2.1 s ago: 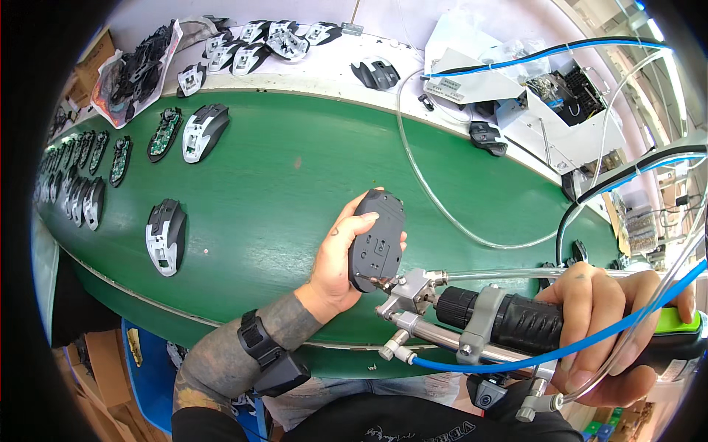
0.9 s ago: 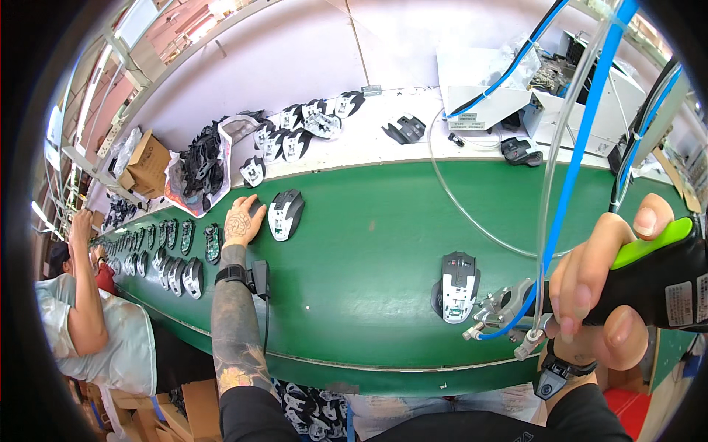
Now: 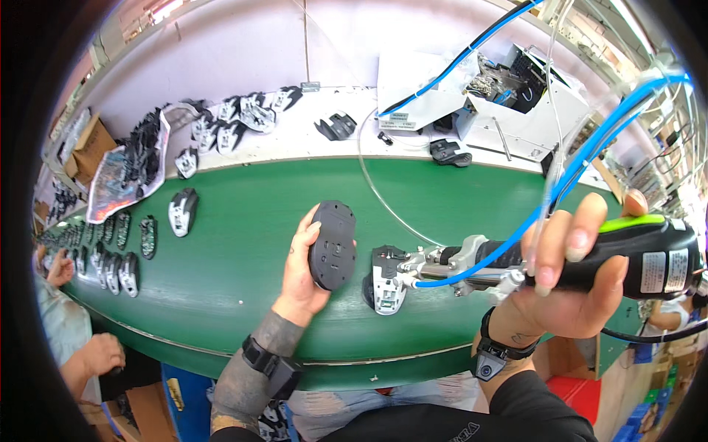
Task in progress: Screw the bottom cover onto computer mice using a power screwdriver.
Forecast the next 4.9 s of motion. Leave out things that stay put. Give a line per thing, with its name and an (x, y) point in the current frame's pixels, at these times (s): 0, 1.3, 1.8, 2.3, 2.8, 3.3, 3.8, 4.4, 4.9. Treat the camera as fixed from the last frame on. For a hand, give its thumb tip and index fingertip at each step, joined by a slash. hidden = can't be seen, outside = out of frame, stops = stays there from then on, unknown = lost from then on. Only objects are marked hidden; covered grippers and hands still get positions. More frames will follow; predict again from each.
power screwdriver: (553, 260) (510, 257) (507, 257) (513, 261) (515, 285) (496, 309) (459, 313) (489, 326) (431, 335)
black and white computer mouse: (332, 244) (352, 274) (335, 269) (330, 267) (307, 250) (303, 253) (290, 258) (298, 261) (302, 271)
left hand: (328, 230)/(331, 207) (355, 269)/(370, 235) (334, 262)/(360, 227) (334, 264)/(356, 225) (310, 232)/(320, 210) (307, 238)/(320, 208) (307, 247)/(324, 211) (314, 241)/(324, 217) (326, 255)/(337, 225)
right hand: (630, 276)/(634, 179) (640, 295)/(651, 199) (633, 291)/(647, 201) (645, 300)/(657, 200) (648, 325)/(665, 216) (630, 357)/(629, 297) (580, 384)/(608, 271) (622, 387)/(638, 310) (536, 426)/(583, 328)

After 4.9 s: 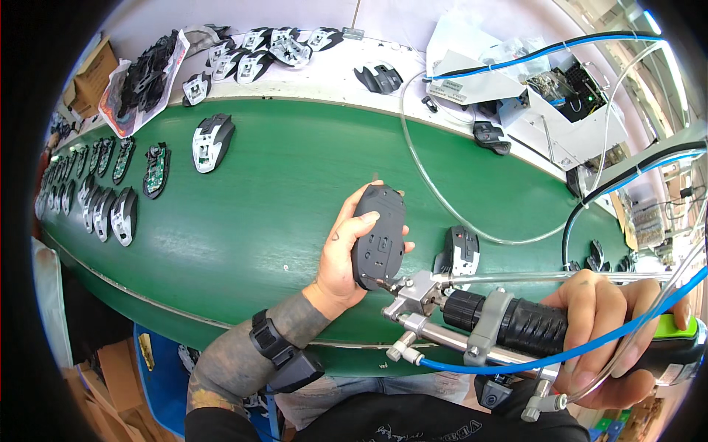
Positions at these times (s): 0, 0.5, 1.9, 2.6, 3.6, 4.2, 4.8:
power screwdriver: (531, 326) (568, 320) (585, 260) (583, 262) (582, 263) (569, 305) (584, 303)
black and white computer mouse: (378, 236) (480, 264) stops
black and white computer mouse: (212, 143) (212, 143) (399, 254) (397, 256) (400, 267) (364, 217) (351, 210)
left hand: (371, 216)/(381, 183) (278, 149)/(247, 116) (387, 208)/(409, 196) (386, 216)/(411, 197) (401, 222)/(423, 210) (337, 172)/(364, 155) (332, 170)/(349, 154)
right hand: (619, 401)/(658, 328) (648, 358)/(686, 256) (689, 337)/(698, 223) (688, 336)/(688, 237) (689, 339)/(700, 232) unknown

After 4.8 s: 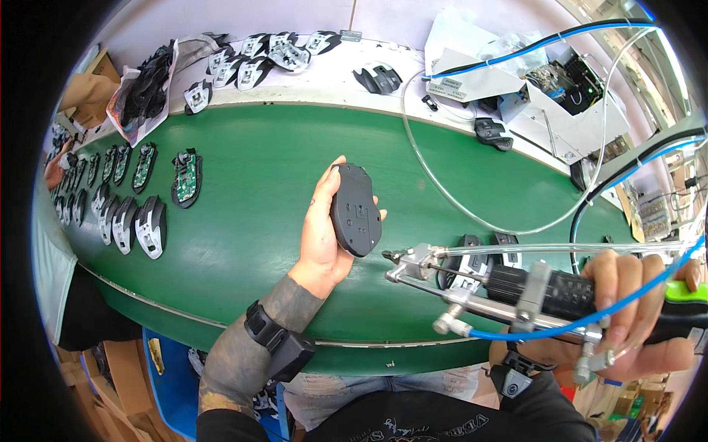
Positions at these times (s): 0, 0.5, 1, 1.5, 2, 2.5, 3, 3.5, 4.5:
power screwdriver: (564, 296) (543, 312) (556, 305) (561, 311) (582, 320) (599, 325) (589, 316) (561, 294) (578, 263)
black and white computer mouse: (355, 210) (383, 229) (420, 260) stops
black and white computer mouse: (150, 227) (150, 227) (150, 227) (157, 218) (196, 166) (208, 173) (204, 178) (204, 178) (372, 172)
black and white computer mouse: (125, 225) (125, 225) (125, 225) (125, 225) (125, 225) (125, 225) (141, 162) (144, 170) (162, 170)
left hand: (335, 174)/(352, 158) (362, 191)/(380, 173) (394, 208)/(387, 180) (172, 219)/(155, 200) (215, 167)/(199, 148) (194, 164)/(179, 148) (154, 166)/(139, 150) (173, 157)/(164, 141) (343, 135)/(366, 138)
right hand: (681, 358)/(692, 264) (678, 374)/(633, 349) (677, 372)/(684, 277) (668, 362)/(653, 334) (663, 395)/(680, 326) (671, 387)/(665, 251) (670, 381)/(657, 252) (674, 351)/(653, 234) (686, 320)/(648, 276)

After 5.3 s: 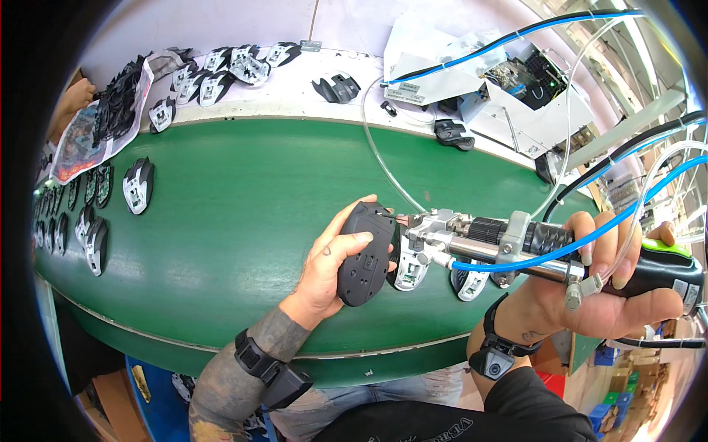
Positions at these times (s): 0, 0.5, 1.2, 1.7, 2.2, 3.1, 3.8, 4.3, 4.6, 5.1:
power screwdriver: (548, 243) (553, 233) (547, 236) (555, 242) (522, 287) (555, 287) (521, 304) (522, 298) (530, 290) (599, 222)
black and white computer mouse: (364, 254) (347, 241) (356, 249) (338, 227) (327, 226) (321, 222) (328, 237) (335, 245) (397, 265) (397, 265)
black and white computer mouse: (137, 185) (137, 185) (137, 185) (137, 185) (137, 185) (137, 185) (137, 185) (137, 185) (137, 185) (225, 161)
left hand: (365, 234)/(373, 199) (355, 221)/(355, 195) (342, 210)/(364, 191) (317, 188)/(342, 174) (299, 184)/(328, 165) (299, 182)/(324, 174) (317, 193)/(339, 177) (339, 200)/(355, 192) (270, 150)/(252, 128) (245, 138)/(240, 128)
right hand: (670, 329)/(667, 216) (672, 311)/(659, 203) (676, 301)/(619, 258) (681, 320)/(665, 242) (681, 341)/(689, 217) (689, 342)/(697, 229) unknown

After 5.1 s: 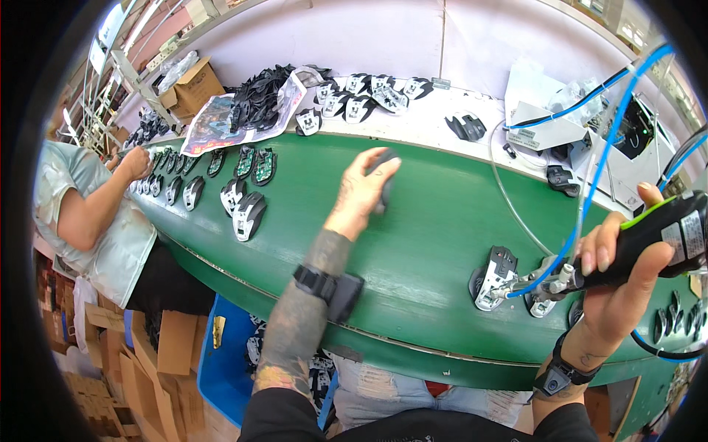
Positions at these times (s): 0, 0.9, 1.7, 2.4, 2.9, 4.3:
power screwdriver: (619, 252) (610, 269) (614, 277) (608, 277) (587, 300) (567, 314)
black and white computer mouse: (382, 180) (474, 255) (478, 261) (481, 266) (455, 231) (462, 246)
left hand: (393, 166)/(386, 156) (469, 240)/(486, 222) (473, 241)/(488, 228) (479, 249)/(497, 236) (440, 208)/(455, 195) (452, 225)/(464, 208)
right hand: (669, 253)/(636, 177) (699, 307)/(696, 249) unknown

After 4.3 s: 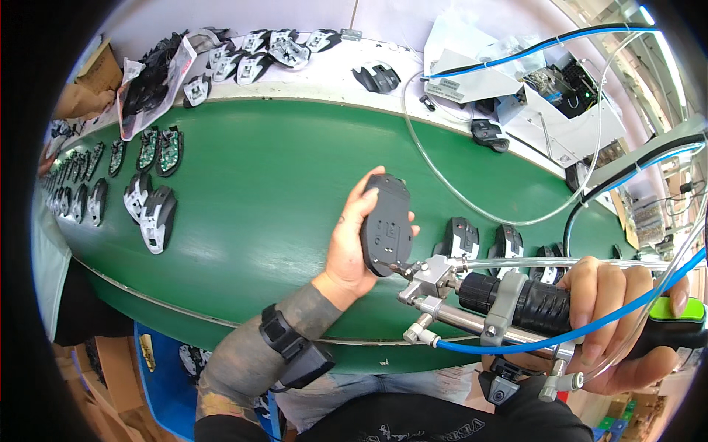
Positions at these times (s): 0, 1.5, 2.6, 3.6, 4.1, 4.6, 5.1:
power screwdriver: (537, 306) (663, 243) (656, 245) (648, 241) (609, 257) (591, 245) (590, 248)
black and white computer mouse: (386, 225) (483, 272) stops
black and white computer mouse: (157, 219) (177, 139) (197, 172) (218, 166) (390, 221) (383, 252) (385, 255)
black and white computer mouse: (137, 196) (137, 196) (148, 185) (163, 149) stops
left hand: (369, 194)/(381, 171) (192, 138)/(176, 129) (163, 176)/(148, 166) (253, 157)/(238, 143) (370, 182)/(399, 175) (380, 217)/(406, 192) (382, 220)/(409, 195)
right hand: (666, 366)/(674, 292) (658, 248)/(630, 196) (654, 231)/(632, 185) (657, 228)/(640, 188) (679, 259)/(674, 200) (698, 294)/(704, 218) (698, 300)/(703, 217)

